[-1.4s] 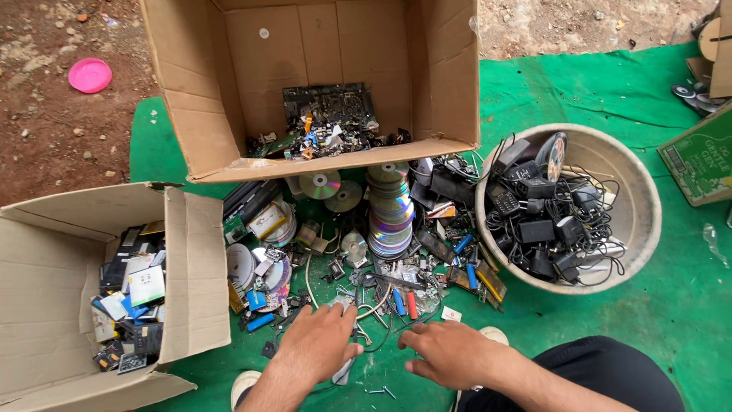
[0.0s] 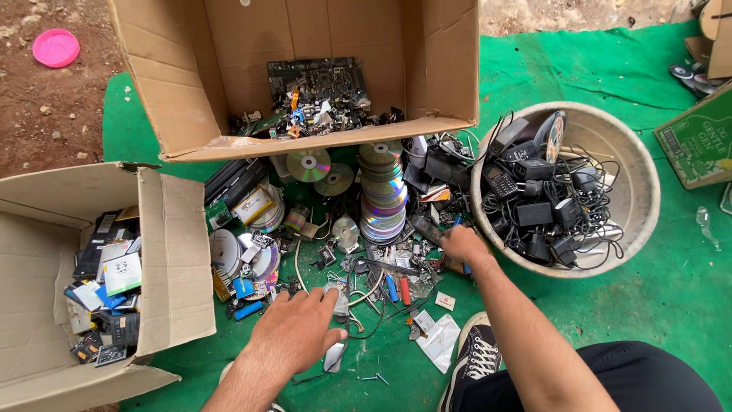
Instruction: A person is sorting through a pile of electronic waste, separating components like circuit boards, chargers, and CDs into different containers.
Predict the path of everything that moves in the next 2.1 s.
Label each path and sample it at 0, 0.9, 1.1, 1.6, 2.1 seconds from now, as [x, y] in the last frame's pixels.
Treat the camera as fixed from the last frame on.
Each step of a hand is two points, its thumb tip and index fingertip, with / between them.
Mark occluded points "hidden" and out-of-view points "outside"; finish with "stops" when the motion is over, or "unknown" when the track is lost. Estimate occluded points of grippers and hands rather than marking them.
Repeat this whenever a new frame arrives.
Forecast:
small dark electronic component: hidden [421, 292] [405, 307] [384, 302] [364, 277]
left hand: [346, 334]/[332, 296] [397, 367]/[396, 300] [380, 350]/[394, 317] [391, 324]/[382, 306] [375, 289]/[369, 284]
right hand: [443, 239]/[446, 244] [421, 303]/[411, 325] [419, 293]/[415, 320] [401, 304]/[399, 312] [401, 293]/[392, 298]

